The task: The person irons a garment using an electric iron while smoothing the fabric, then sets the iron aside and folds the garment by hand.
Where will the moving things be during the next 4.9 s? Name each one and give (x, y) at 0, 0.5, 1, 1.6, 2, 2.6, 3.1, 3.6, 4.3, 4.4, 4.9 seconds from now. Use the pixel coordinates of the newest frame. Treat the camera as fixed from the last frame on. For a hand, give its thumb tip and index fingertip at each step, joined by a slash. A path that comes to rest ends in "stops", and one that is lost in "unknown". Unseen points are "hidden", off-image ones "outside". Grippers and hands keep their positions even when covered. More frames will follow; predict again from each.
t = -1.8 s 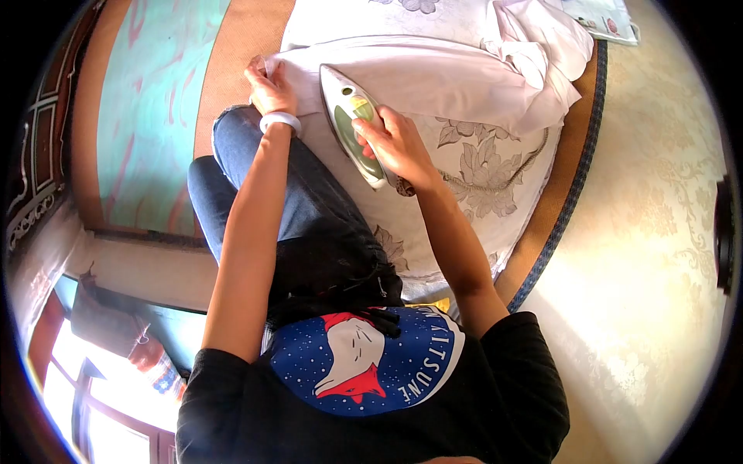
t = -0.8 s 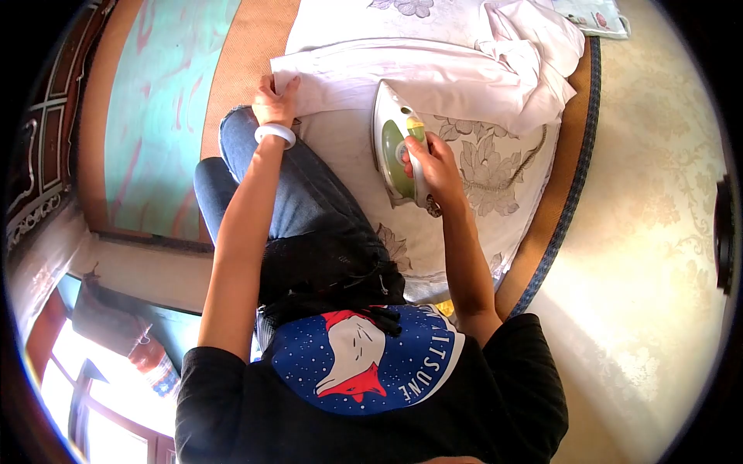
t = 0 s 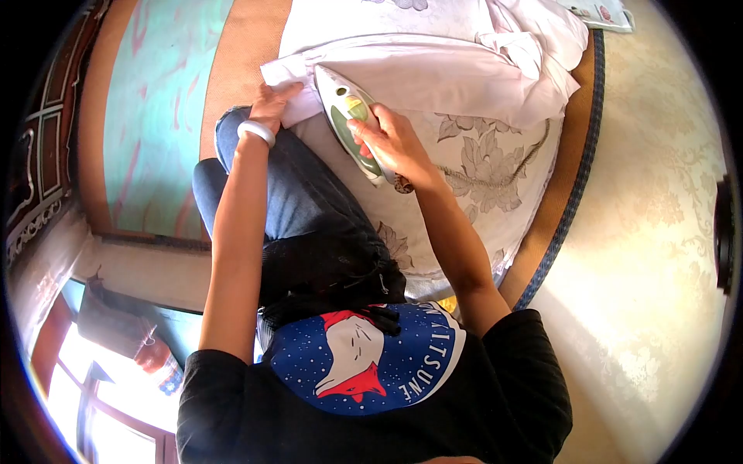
green and white electric iron: (355, 124) (380, 118) (424, 115) (364, 130) (363, 131) (382, 127) (426, 122) (372, 118) (434, 109) (444, 109) (466, 130)
pale pink shirt: (462, 66) (462, 66) (465, 66) (466, 69) (464, 68) (462, 69) (464, 69) (464, 68) (470, 67) (475, 66) (481, 66)
left hand: (301, 83)/(294, 73) (298, 81)/(292, 70) (290, 77)/(286, 70) (301, 89)/(291, 71) (298, 90)/(288, 73) (297, 90)/(287, 75) (298, 88)/(285, 74) (295, 87)/(282, 72) (297, 87)/(287, 71) (297, 87)/(287, 71) (321, 66)/(310, 46)
right hand: (352, 125)/(362, 131) (383, 104)/(386, 114) (437, 95)/(433, 110) (365, 127)/(372, 134) (359, 131)/(374, 139) (385, 119)/(388, 128) (439, 103)/(433, 114) (372, 104)/(378, 115) (445, 89)/(440, 100) (457, 89)/(451, 99) (476, 124)/(474, 128)

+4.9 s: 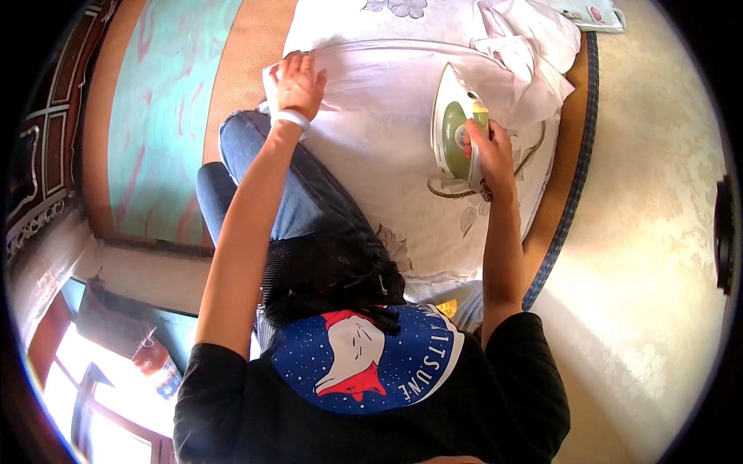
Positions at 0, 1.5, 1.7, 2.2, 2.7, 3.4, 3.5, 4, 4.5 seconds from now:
green and white electric iron: (461, 130) (430, 40) (422, 42) (409, 60) (356, 85) (411, 86) (419, 86) (454, 85) (359, 97)
pale pink shirt: (474, 67) (414, 64) (406, 60) (437, 37) (439, 52) stops
left hand: (322, 71)/(312, 52) (335, 51)/(333, 45) (327, 55)/(328, 48) (317, 77)/(318, 58) (315, 84)/(314, 65) (315, 84)/(316, 66) unknown
right hand: (470, 123)/(469, 127) (452, 57)/(455, 42) (446, 57)/(449, 44) (421, 68)/(429, 59) (354, 91)/(368, 86) (412, 77)/(423, 89) (423, 77)/(430, 88) (456, 72)/(461, 84) (353, 98)/(368, 96)

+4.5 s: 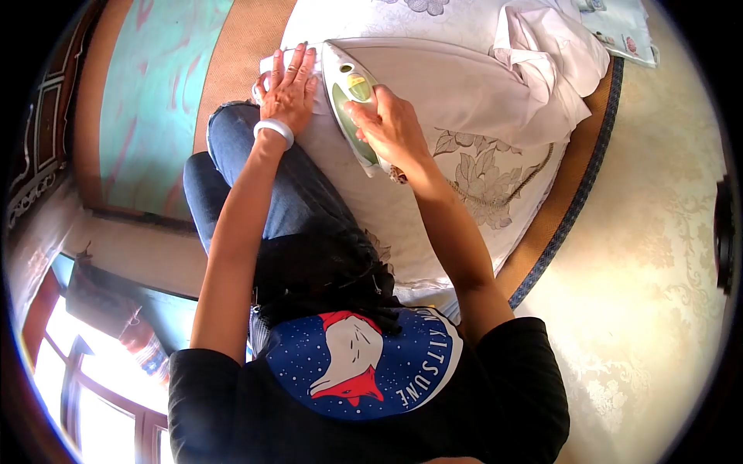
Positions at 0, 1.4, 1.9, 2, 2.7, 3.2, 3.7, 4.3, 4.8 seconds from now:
green and white electric iron: (356, 107) (363, 123) (407, 128) (420, 130) (494, 220) (492, 239) stops
pale pink shirt: (470, 81) (479, 91) (479, 87) (481, 86) (498, 109) (507, 284) (684, 267) (351, 68) (243, 243)
left hand: (313, 79)/(311, 51) (275, 55)/(257, 56) (268, 61)/(258, 46) (269, 61)/(260, 47) (251, 76)/(234, 61) (363, 353)/(374, 341) (398, 310)/(365, 252) unknown
right hand: (350, 111)/(367, 107) (359, 122)/(370, 123) (414, 116)/(417, 125) (429, 118)/(429, 127) (508, 218)/(504, 220) (372, 268)/(431, 248) unknown

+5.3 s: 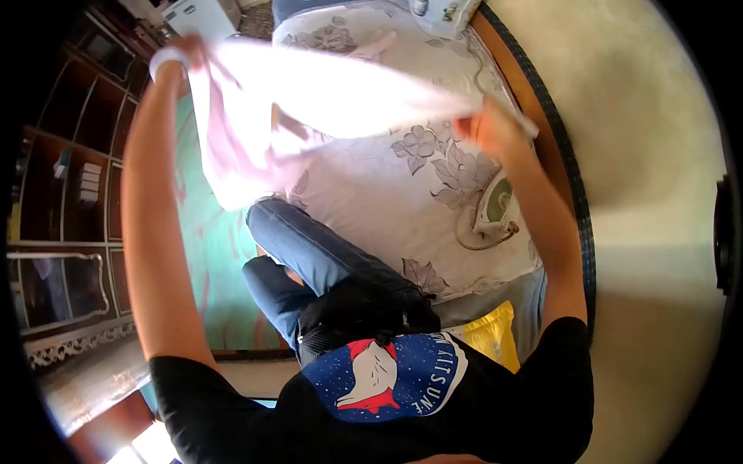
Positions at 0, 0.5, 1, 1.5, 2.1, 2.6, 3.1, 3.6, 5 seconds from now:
green and white electric iron: (497, 205) (497, 205) (497, 205) (497, 205) (497, 205) (497, 205) (497, 205) (497, 205) (477, 202)
pale pink shirt: (284, 104) (307, 32) (341, 115) (350, 132) (348, 116) (343, 111) (352, 122) stops
left hand: (187, 60)/(195, 42) outside (269, 135)/(275, 114) (370, 97)/(391, 93) (333, 67)/(334, 47) (295, 115)/(302, 106) (332, 141)/(332, 122) (413, 216)/(423, 194) (396, 173)/(394, 151)
right hand: (487, 91)/(461, 100) (551, 63)/(543, 54) (465, 147)/(465, 144) (459, 159)/(458, 157) (455, 158)/(455, 157) (454, 173)/(455, 173) (460, 195)/(466, 193) (471, 197)/(477, 191) (488, 201)/(485, 203)

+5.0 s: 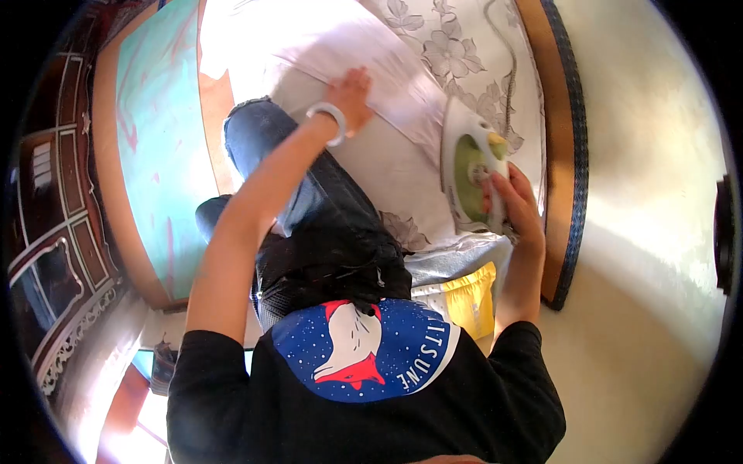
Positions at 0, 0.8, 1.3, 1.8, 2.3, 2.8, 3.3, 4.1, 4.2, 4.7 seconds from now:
green and white electric iron: (475, 166) (387, 96) (361, 82) (339, 74) (374, 92) (413, 131) (416, 119) (436, 103) (438, 104) (397, 134)
left hand: (367, 108)/(366, 78) (278, 55)/(267, 35) (265, 56)/(265, 35) (265, 59)/(274, 48) (262, 60)/(267, 51) (284, 69)/(288, 47) (372, 151)/(377, 120) (361, 143)/(367, 112) (360, 143)/(367, 112) (359, 140)/(357, 108)
right hand: (492, 174)/(487, 172) (392, 94)/(398, 100) (359, 76)/(376, 80) (334, 66)/(350, 70) (382, 92)/(389, 95) (422, 128)/(428, 134) (424, 114)/(426, 123) (445, 85)/(444, 96) (443, 86)/(444, 97) (402, 125)/(405, 130)

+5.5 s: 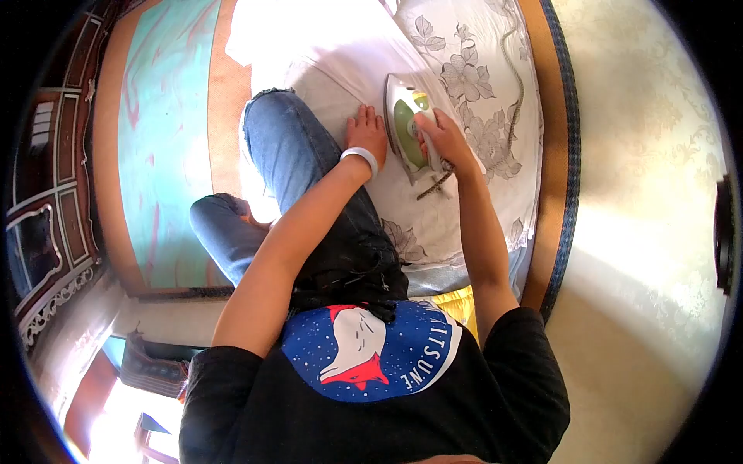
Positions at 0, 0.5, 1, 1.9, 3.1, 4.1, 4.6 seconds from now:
green and white electric iron: (411, 125) (426, 88) (419, 107) (414, 69) (500, 169) (520, 220) (520, 220)
pale pink shirt: (337, 44) (337, 44) (337, 44) (337, 44) (337, 44) (363, 48) (384, 25)
left hand: (376, 142)/(377, 115) (375, 139)/(376, 115) (367, 127)/(364, 99) (364, 127)/(361, 100) (371, 118)/(361, 92) (290, 28)/(298, 30) outside
right hand: (417, 117)/(419, 125) (436, 71)/(433, 85) (424, 99)/(425, 109) (420, 47)/(419, 63) (525, 165)/(514, 170) (446, 184)/(449, 177) (437, 190)/(438, 186)

